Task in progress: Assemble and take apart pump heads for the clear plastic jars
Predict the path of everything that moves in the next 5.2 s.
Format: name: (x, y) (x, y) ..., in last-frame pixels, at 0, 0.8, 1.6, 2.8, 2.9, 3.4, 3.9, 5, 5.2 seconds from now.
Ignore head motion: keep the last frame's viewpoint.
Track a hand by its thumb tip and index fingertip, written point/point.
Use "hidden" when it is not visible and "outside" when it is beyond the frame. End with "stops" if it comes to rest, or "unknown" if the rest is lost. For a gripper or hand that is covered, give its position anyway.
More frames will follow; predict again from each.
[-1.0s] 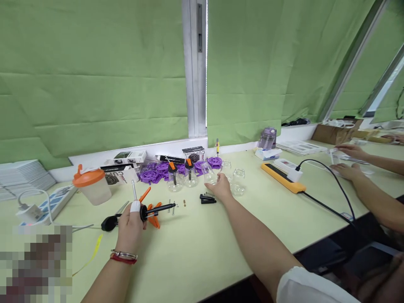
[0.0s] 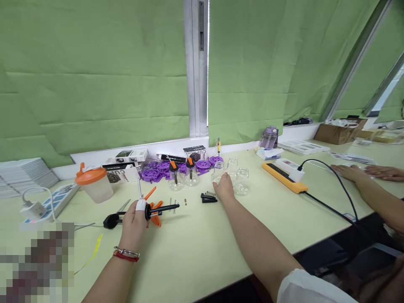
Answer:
black pump cap with metal spout: (147, 211) (169, 204) (173, 217) stops
orange pump lever: (150, 194) (157, 207) (179, 236) stops
black pump tube: (169, 207) (187, 201) (187, 214) (185, 213) stops
left hand: (144, 201)/(149, 209) (162, 211)/(157, 194) (184, 218)/(178, 221) (183, 213)/(178, 219) stops
right hand: (215, 182)/(226, 171) (188, 204)/(178, 202) (189, 216)/(186, 207) (186, 214)/(185, 211) stops

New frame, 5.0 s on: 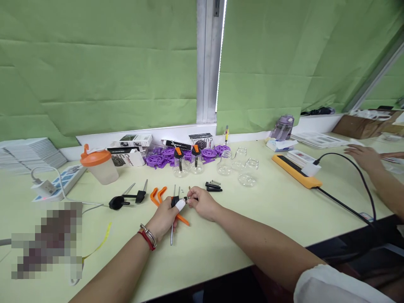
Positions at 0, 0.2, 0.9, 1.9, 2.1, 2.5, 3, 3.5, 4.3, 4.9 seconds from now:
black pump cap with metal spout: (175, 201) (175, 201) (175, 202) (171, 203) (170, 202) (171, 203) (174, 206) (170, 208) (163, 212) (163, 212)
orange pump lever: (182, 220) (182, 219) (182, 219) (178, 221) (176, 221) (174, 224) (176, 227) (179, 226) (175, 220) (175, 220)
black pump tube: (187, 199) (188, 199) (188, 199) (189, 200) (189, 199) (205, 189) (212, 191) (210, 194) stops
left hand: (186, 200)/(181, 205) (186, 200)/(180, 205) (185, 200)/(180, 205) (183, 201)/(175, 206) (180, 200)/(175, 204) (180, 203)/(171, 208) (183, 207)/(174, 211) (179, 205)/(171, 208) (197, 198)/(199, 202) (191, 200)/(195, 203)
right hand: (188, 201)/(188, 197) (188, 201)/(188, 198) (188, 201)/(189, 198) (188, 202)/(187, 198) (188, 202)/(188, 198) (205, 194)/(204, 191) (215, 196)/(213, 194) (213, 197)/(212, 197) stops

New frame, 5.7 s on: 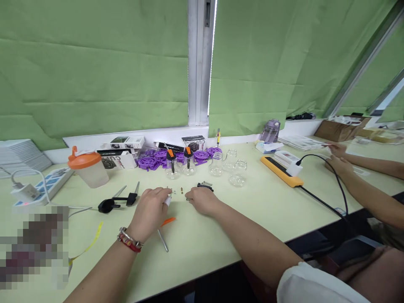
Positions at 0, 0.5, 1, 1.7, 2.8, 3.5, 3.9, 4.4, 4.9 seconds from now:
black pump cap with metal spout: (154, 214) (154, 214) (154, 214) (154, 214) (154, 214) (165, 213) (170, 212) (170, 203) (166, 206)
orange pump lever: (168, 221) (168, 221) (168, 221) (168, 221) (168, 221) (172, 225) (174, 225) (168, 220) (161, 229)
left hand: (163, 200)/(173, 195) (162, 202)/(166, 197) (165, 204)/(168, 199) (165, 205)/(168, 200) (154, 201)/(153, 203) (165, 217)/(162, 211) (169, 211)/(166, 215) (173, 207)/(174, 197) (174, 213)/(170, 215)
right hand: (193, 201)/(192, 204) (202, 177)/(199, 175) (202, 180)/(200, 177) (208, 176)/(205, 172) (210, 177)/(208, 180) (172, 207)/(172, 213) (176, 209)/(175, 211) (173, 208)/(179, 207) (174, 209)/(177, 210)

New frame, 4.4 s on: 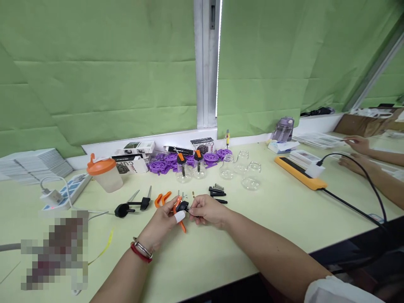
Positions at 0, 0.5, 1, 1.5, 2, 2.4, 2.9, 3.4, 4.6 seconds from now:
black pump cap with metal spout: (183, 207) (179, 211) (186, 227) (182, 238) (146, 193) (155, 196) (190, 174) (191, 173) (169, 196)
orange pump lever: (182, 225) (176, 234) (171, 252) (159, 263) (154, 209) (160, 213) (146, 195) (160, 199) hidden
thin metal pin: hidden hidden hidden (190, 198) (179, 195) (182, 198) stops
left hand: (187, 212)/(186, 201) (188, 218)/(184, 220) (191, 239)/(189, 237) (182, 251)/(189, 242) (155, 194)/(154, 196) (164, 202)/(164, 198) (153, 197)/(150, 191) (156, 200)/(157, 201) (172, 202)/(167, 185)
right hand: (187, 212)/(193, 211) (187, 213)/(191, 215) (182, 211)/(189, 214) (191, 187)/(193, 193) (183, 204)/(182, 206) (180, 193)/(176, 195) (196, 177)/(196, 179) (199, 176)/(198, 178) (183, 196)/(181, 193)

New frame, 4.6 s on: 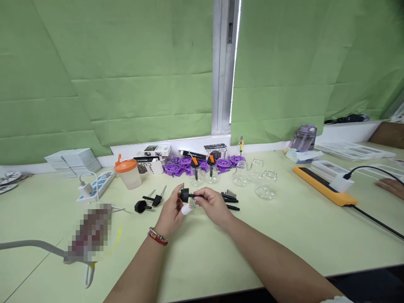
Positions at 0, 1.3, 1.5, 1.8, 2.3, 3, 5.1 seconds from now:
black pump cap with metal spout: (184, 195) (147, 208) (143, 210) stops
clear plastic jar: (211, 175) (211, 175) (211, 175) (211, 175) (212, 174) (205, 187) (181, 235)
black pump head with orange lever: (211, 160) (211, 160) (211, 160) (211, 160) (211, 161) (201, 169) (181, 201)
right hand: (197, 197)/(195, 194) (196, 205)/(190, 202) (196, 204)/(190, 202) (203, 190)/(201, 181) (208, 174)/(216, 162) (196, 189)/(209, 178) (206, 189)/(207, 197)

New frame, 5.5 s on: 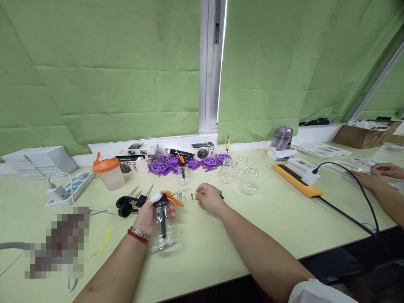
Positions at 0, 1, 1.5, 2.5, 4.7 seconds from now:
clear plastic jar: (163, 232) (169, 213) (183, 203) (180, 200) (234, 181)
black pump head with orange lever: (162, 199) (148, 196) (163, 199) hidden (150, 197)
left hand: (163, 195)/(169, 196) (144, 188)/(156, 188) (165, 191)/(166, 197) unknown
right hand: (193, 194)/(195, 193) (185, 196)/(181, 212) (195, 187)/(189, 194) (190, 194)/(187, 186) (229, 190)/(241, 180)

